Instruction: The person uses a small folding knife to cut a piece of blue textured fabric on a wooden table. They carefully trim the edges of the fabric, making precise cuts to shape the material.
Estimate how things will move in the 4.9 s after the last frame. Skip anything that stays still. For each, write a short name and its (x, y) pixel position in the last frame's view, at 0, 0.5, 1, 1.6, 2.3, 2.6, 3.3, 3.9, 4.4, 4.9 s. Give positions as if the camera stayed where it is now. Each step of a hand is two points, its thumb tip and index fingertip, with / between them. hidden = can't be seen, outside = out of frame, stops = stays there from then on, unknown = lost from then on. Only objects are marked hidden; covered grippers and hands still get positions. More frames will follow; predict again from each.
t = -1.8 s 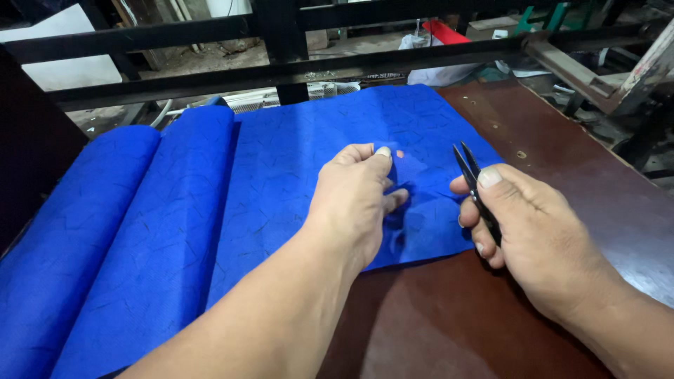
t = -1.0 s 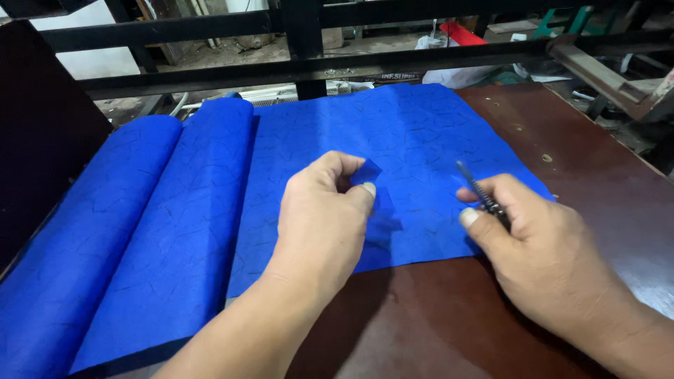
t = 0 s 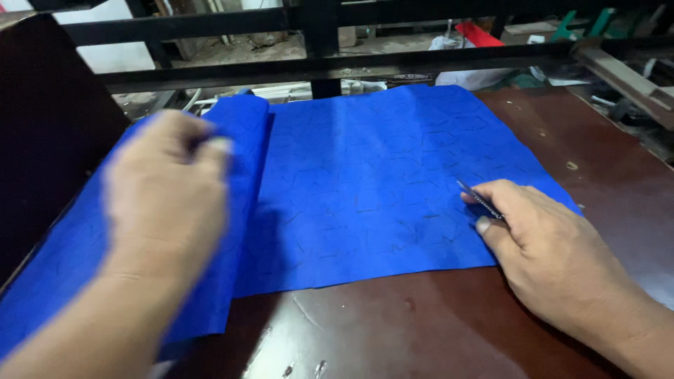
large blue patterned fabric sheet: (279, 200) (315, 201) (325, 208) (321, 211) (308, 204) (304, 202) (305, 203) (313, 201) (314, 200) (322, 198)
black thread snips: (488, 205) (439, 206) (397, 250) (400, 247) (496, 208) (552, 186) (560, 208) (575, 224) (599, 212) (613, 188)
small blue fabric cutout: (219, 139) (158, 201) hidden hidden outside hidden hidden hidden hidden hidden
left hand: (220, 142)/(220, 144) (164, 183)/(165, 187) (71, 241)/(47, 237) (76, 290)/(65, 301) (255, 224)/(211, 153) (455, 281)/(440, 237) (457, 266)/(435, 255) (446, 217)/(432, 224) (502, 234)/(471, 217) (524, 198)/(588, 235)
right hand: (482, 223)/(465, 205) (433, 226)/(411, 184) (405, 267)/(373, 237) (404, 265)/(375, 236) (489, 228)/(467, 209) (547, 204)/(530, 194) (532, 214)/(562, 191) (537, 221)/(524, 222) (566, 194)/(545, 172) (588, 168)/(555, 147)

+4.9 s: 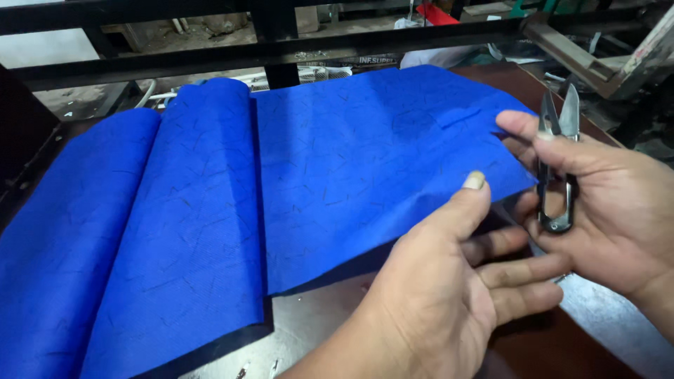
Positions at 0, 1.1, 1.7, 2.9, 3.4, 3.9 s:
black thread snips: (557, 158) (590, 190) (544, 265) (529, 246) (520, 255) (519, 247)
left hand: (473, 174)/(535, 206) (428, 184)/(449, 192) (441, 170)/(466, 190) (461, 168)/(486, 198) (457, 163)/(474, 189) (466, 164)/(478, 195)
right hand: (534, 140)/(504, 121) (598, 148)/(542, 167) (543, 209)/(492, 234) (517, 198)/(486, 221) (503, 206)/(476, 221) (499, 203)/(483, 224)

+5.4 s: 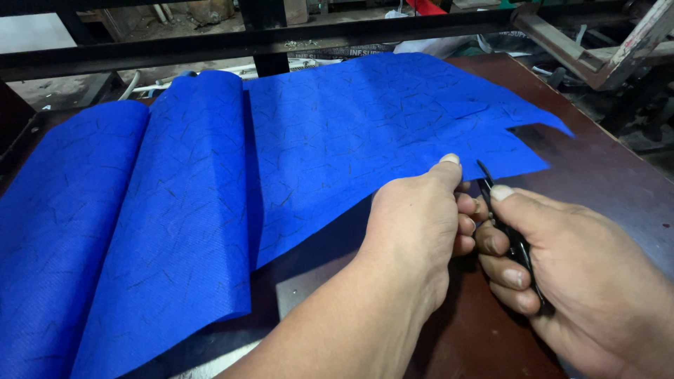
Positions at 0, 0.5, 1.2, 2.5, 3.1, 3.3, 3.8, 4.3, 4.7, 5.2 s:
black thread snips: (509, 232) (504, 221) (504, 218) (507, 208) stops
left hand: (453, 156)/(469, 193) (464, 154)/(481, 184) (444, 148)/(476, 186) (453, 144)/(486, 188) (444, 145)/(476, 189) (445, 145)/(476, 188) (442, 152)/(472, 201) (446, 147)/(482, 174) (462, 148)/(489, 188) (462, 149)/(490, 189)
right hand: (484, 192)/(468, 217) (486, 180)/(472, 211) (490, 179)/(464, 198) (491, 161)/(470, 195) (487, 171)/(469, 197) (488, 169)/(468, 195) (489, 172)/(470, 216) (485, 170)/(463, 198) (497, 166)/(471, 191) (491, 163)/(475, 194)

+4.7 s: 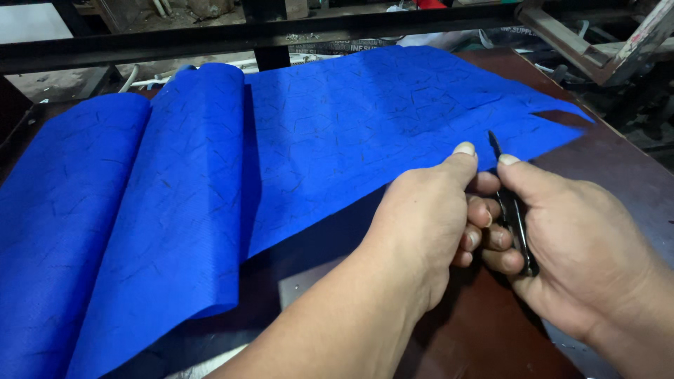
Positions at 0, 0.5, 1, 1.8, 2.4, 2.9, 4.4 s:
black thread snips: (511, 204) (511, 205) (509, 207) (507, 205) (506, 200) (508, 196) (500, 185)
left hand: (467, 142)/(495, 183) (468, 143)/(495, 184) (467, 142)/(495, 187) (472, 142)/(490, 192) (465, 142)/(488, 188) (462, 140)/(490, 187) (457, 129)/(478, 172)
right hand: (502, 161)/(475, 186) (497, 158)/(480, 189) (491, 161)/(482, 190) (488, 160)/(483, 193) (492, 154)/(472, 191) (495, 151)/(472, 188) (483, 145)/(471, 174)

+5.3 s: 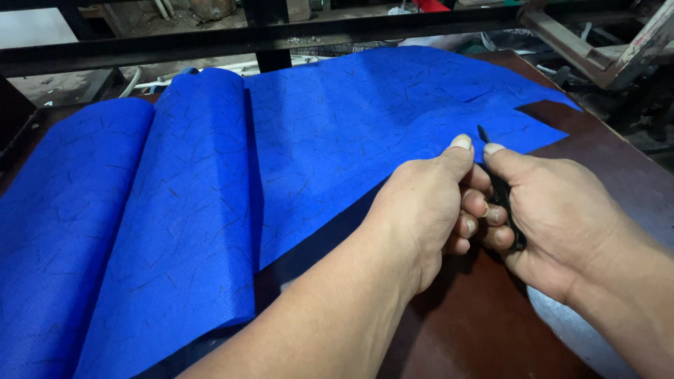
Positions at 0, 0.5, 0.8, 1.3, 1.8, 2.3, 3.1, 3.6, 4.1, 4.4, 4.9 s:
black thread snips: (501, 192) (501, 192) (500, 192) (500, 191) (503, 193) (498, 192) (501, 192) (499, 192) (548, 227) (550, 166) (506, 165)
left hand: (464, 136)/(486, 183) (462, 138)/(485, 187) (462, 139)/(483, 189) (463, 141)/(481, 186) (461, 139)/(481, 186) (464, 141)/(482, 187) (465, 143)/(483, 188) (468, 146)/(486, 193) (457, 143)/(476, 186) (541, 171)/(547, 264) (409, 207)/(368, 185)
right hand: (483, 146)/(472, 181) (480, 143)/(475, 184) (478, 144)/(475, 185) (475, 143)/(473, 185) (479, 155)/(478, 187) (474, 146)/(476, 185) (475, 145)/(481, 185) (467, 143)/(480, 188) (516, 187)/(495, 219) (526, 202)/(519, 210) (497, 181)/(477, 168)

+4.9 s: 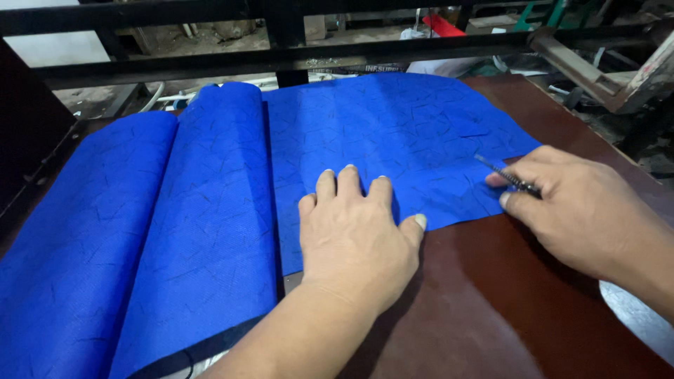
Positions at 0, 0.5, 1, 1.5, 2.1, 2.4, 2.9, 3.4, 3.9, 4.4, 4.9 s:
large blue patterned fabric sheet: (276, 187) (279, 182) (283, 185) (289, 183) (294, 175) (293, 172) (290, 177) (293, 178) (293, 171) (286, 174) (270, 165)
black thread snips: (516, 181) (534, 176) (563, 169) (561, 166) (560, 178) (563, 183) (592, 155) (596, 152) (592, 155) (581, 144) (537, 173)
left hand: (421, 218)/(382, 196) (501, 245)/(477, 222) (472, 202)/(473, 207) (460, 155)/(459, 198) (490, 170)/(482, 182) (495, 176)/(492, 181) (472, 199)/(451, 173) (482, 198)/(475, 188) (485, 199)/(476, 187) (472, 207)/(471, 192) (447, 181)/(430, 150)
right hand: (507, 196)/(488, 183) (514, 192)/(493, 186) (529, 184)/(516, 178) (517, 183)/(507, 157) (514, 200)/(493, 167) (513, 206)/(496, 169) (553, 161)/(526, 163) (570, 128)/(549, 168) (558, 139)/(549, 181) (545, 123)/(530, 159) (515, 146)/(491, 185)

